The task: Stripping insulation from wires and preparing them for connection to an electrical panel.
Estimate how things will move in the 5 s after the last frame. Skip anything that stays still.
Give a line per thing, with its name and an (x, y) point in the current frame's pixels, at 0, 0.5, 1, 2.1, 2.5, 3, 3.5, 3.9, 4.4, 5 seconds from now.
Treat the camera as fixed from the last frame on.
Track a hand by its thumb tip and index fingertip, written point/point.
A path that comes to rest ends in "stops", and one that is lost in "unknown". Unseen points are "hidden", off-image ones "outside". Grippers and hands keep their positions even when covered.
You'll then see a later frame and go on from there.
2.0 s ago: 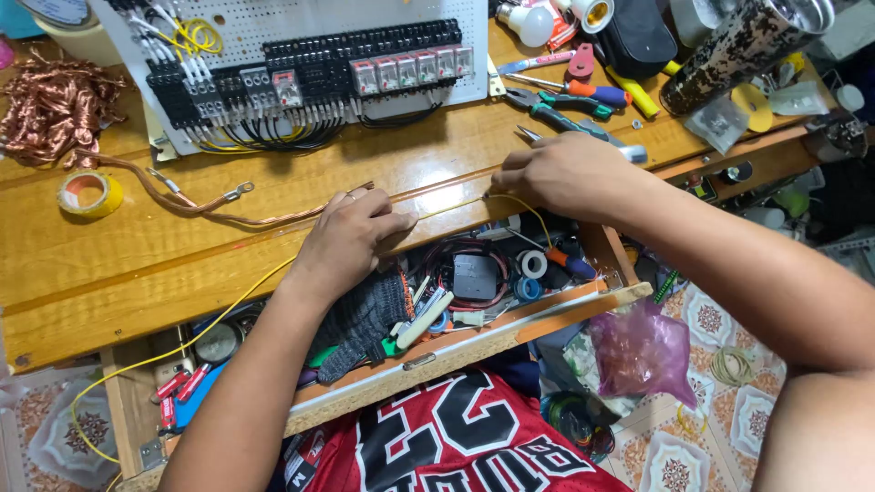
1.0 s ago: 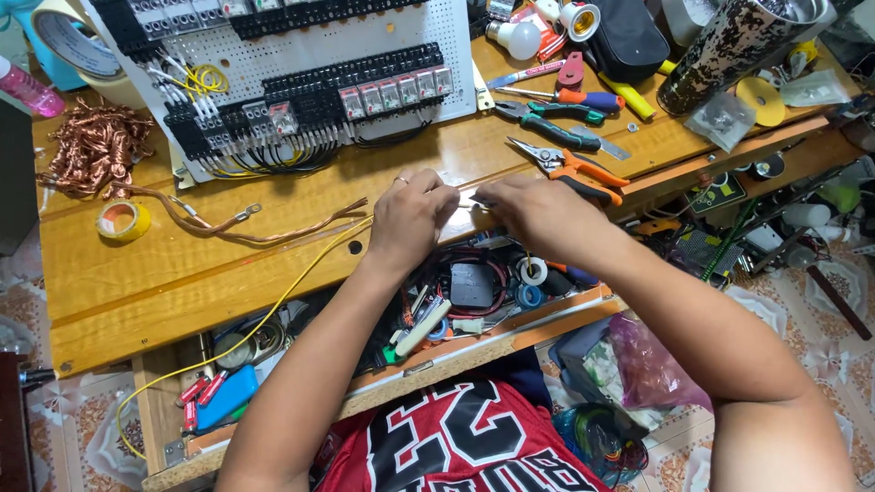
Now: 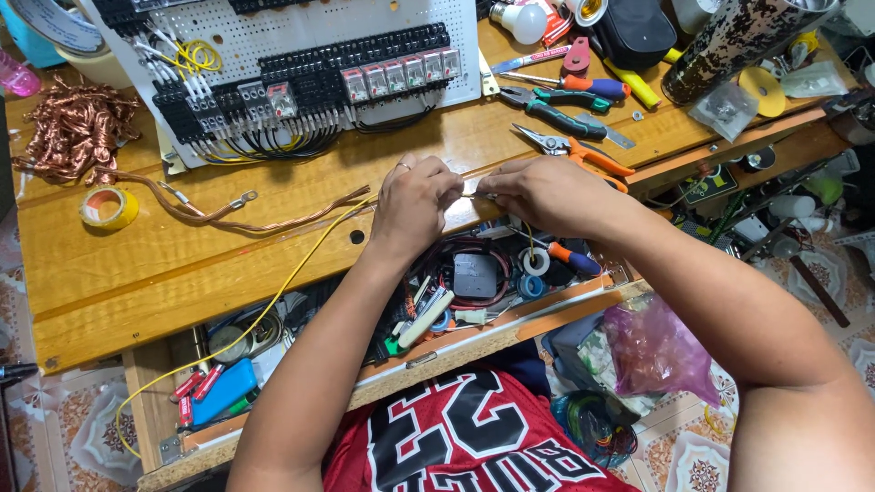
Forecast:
thin yellow insulated wire: (312, 251) (310, 254) (314, 250) (310, 254) (322, 243) (356, 262) (371, 271) (353, 293) (353, 297) (351, 302)
white utility knife: hidden hidden hidden (563, 146) (526, 134) (527, 168) (529, 173) (537, 169) (542, 174) (521, 141)
left hand: (460, 193)/(459, 196) (460, 192)/(461, 196) (460, 192)/(461, 195) (459, 186)/(460, 195) (472, 191)/(458, 189) (476, 175)/(470, 179) (490, 175)/(480, 180) (466, 163)/(467, 160) (447, 156)/(454, 153) (457, 156)/(456, 149)
right hand: (503, 201)/(485, 192) (503, 200)/(482, 191) (496, 191)/(487, 197) (491, 186)/(502, 195) (503, 131)/(500, 101) (501, 118)/(503, 89) (495, 127)/(498, 100) (507, 119)/(506, 96) (503, 152)/(492, 103) (495, 137)/(484, 94)

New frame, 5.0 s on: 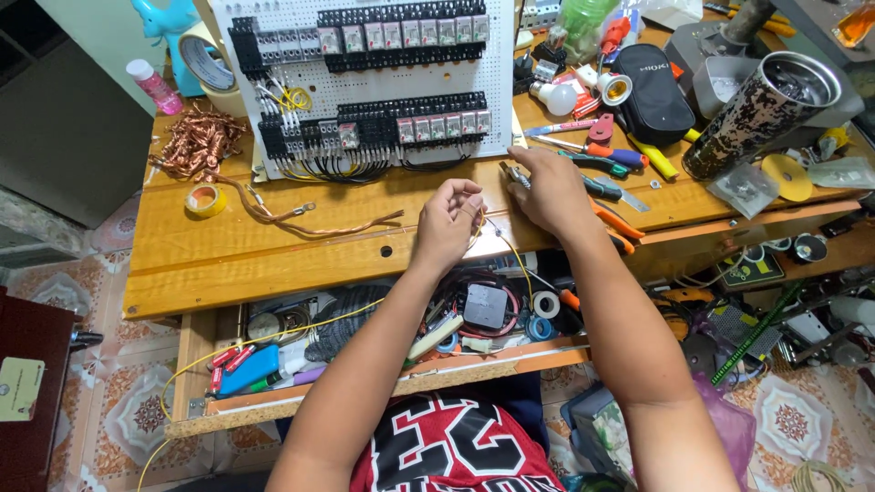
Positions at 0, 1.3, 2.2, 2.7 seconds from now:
thin yellow insulated wire: (366, 306) (360, 310) (427, 244) (441, 218)
white utility knife: (530, 189) (501, 194) stops
left hand: (477, 196)/(477, 190) (489, 210)/(486, 209) (387, 168)/(392, 171) (399, 160)/(400, 164)
right hand: (516, 187)/(510, 151) (489, 231)/(490, 212) (477, 234)/(480, 228) (480, 231)/(483, 220)

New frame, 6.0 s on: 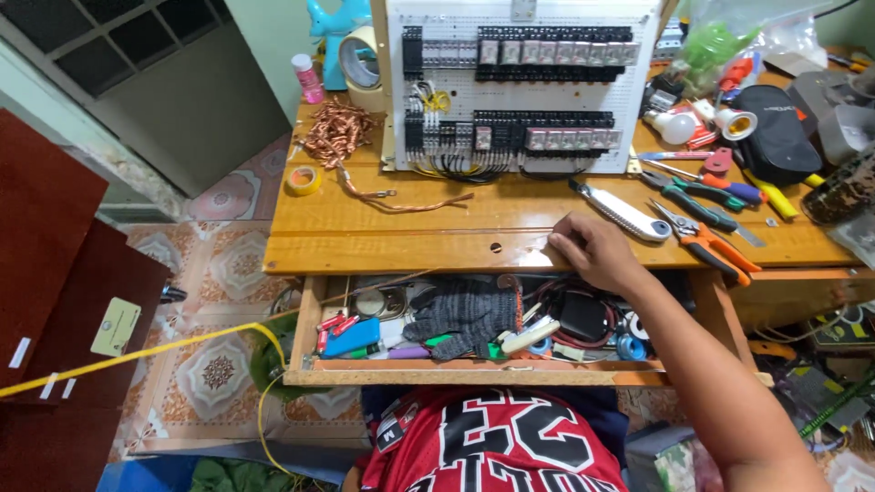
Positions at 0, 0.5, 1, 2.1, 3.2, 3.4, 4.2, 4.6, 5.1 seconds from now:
thin yellow insulated wire: (271, 335) (283, 324) (292, 321) (393, 280) (483, 283) (465, 273) (455, 268) (476, 269) (486, 266)
right hand: (550, 238)/(554, 236) (544, 249)/(540, 239) (323, 334)/(302, 299) (408, 274)/(431, 282) (566, 202)/(557, 241) (551, 163)/(545, 207) (554, 195)/(537, 236) (572, 234)/(550, 272) (577, 236)/(555, 273)

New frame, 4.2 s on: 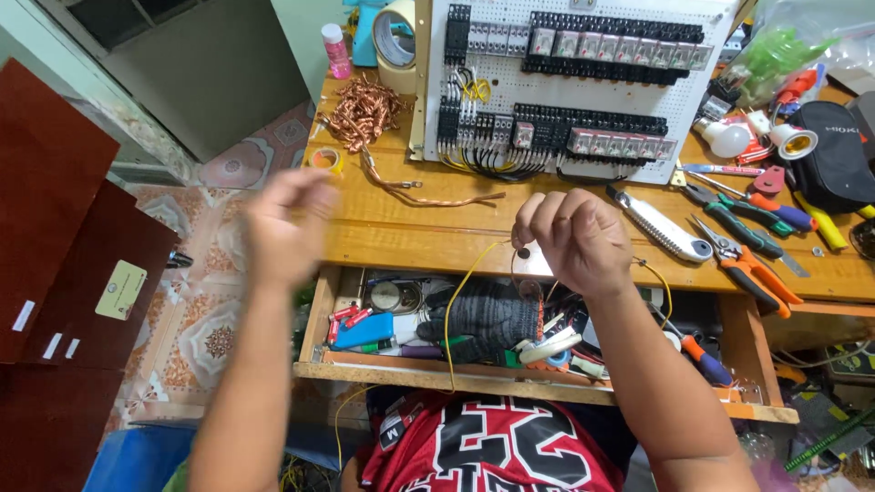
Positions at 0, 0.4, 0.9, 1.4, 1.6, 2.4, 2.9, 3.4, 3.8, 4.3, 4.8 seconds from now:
thin yellow insulated wire: (472, 271) (496, 274) (506, 271) (465, 281) (459, 279) (408, 300) (512, 304) (302, 355) (297, 351) (264, 354) (261, 352)
left hand: (335, 195)/(330, 178) (503, 279)/(522, 286) (502, 274)/(516, 265) (471, 243)/(474, 241) (452, 227)/(452, 229) (394, 187)/(389, 188) (505, 311)/(511, 278) (277, 265)/(272, 265) (274, 255)/(266, 260) (192, 252)/(200, 294) (203, 257)/(207, 264)
right hand: (589, 204)/(564, 245) (608, 251)/(576, 286) (613, 252)/(580, 288) (570, 229)/(553, 269) (533, 232)/(522, 271) (448, 322)/(440, 344) (593, 248)/(581, 272) (632, 275)/(643, 261) (671, 267)/(677, 273) (657, 263)/(662, 267) (679, 248)/(680, 244)

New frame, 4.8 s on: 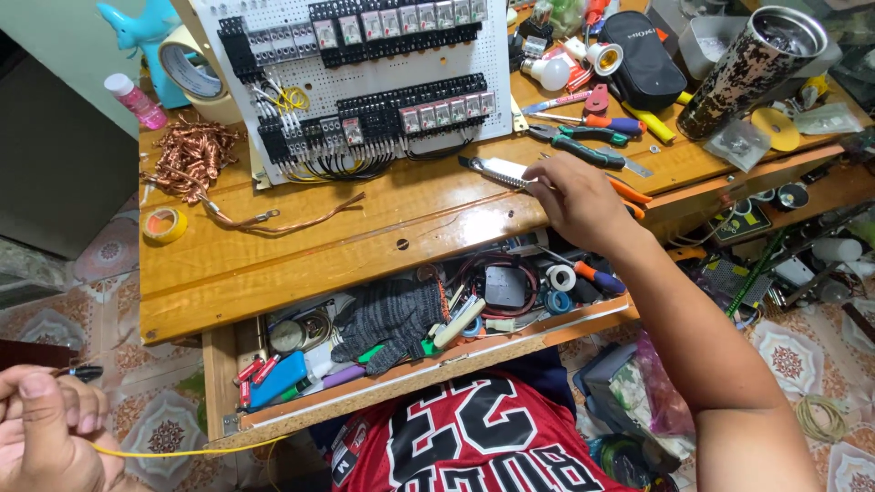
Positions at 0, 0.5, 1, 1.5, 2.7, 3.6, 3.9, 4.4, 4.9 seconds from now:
thin yellow insulated wire: (123, 454) (190, 451) (480, 229) (491, 212) (499, 213) (487, 213) stops
left hand: (31, 377)/(45, 380) (158, 322)/(164, 319) (422, 234)/(423, 228) (485, 213)/(485, 208) (479, 219)/(485, 223) (477, 221)/(480, 214) (473, 220)/(472, 216) (471, 212)/(469, 210) (470, 211)/(466, 209)
right hand: (534, 184)/(533, 179) (699, 182)/(689, 182) (770, 259)/(770, 257) (541, 238)/(551, 188) (526, 226)/(528, 222) (512, 223)/(516, 218) (493, 197)/(501, 195) (505, 217)/(514, 216) (507, 200)/(514, 198)

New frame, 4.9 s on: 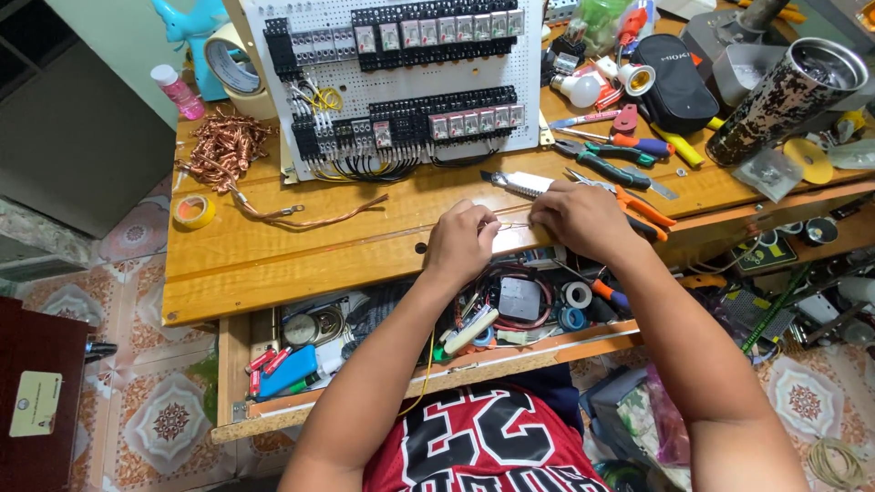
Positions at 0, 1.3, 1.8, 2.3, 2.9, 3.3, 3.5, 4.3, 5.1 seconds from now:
left hand: (496, 226)/(493, 223) (515, 241)/(502, 246) (514, 233)/(517, 216) (522, 220)/(519, 221) (512, 209)/(511, 208) (525, 223)/(521, 202) (525, 228)/(520, 218) (513, 239)/(505, 237) (517, 229)/(512, 223)
right hand: (535, 218)/(542, 217) (542, 232)/(542, 229) (538, 229)/(533, 216) (530, 230)/(535, 223) (526, 228)/(530, 221) (527, 226)/(528, 221) (525, 225)/(529, 221) (526, 230)/(528, 222) (522, 234)/(527, 227)

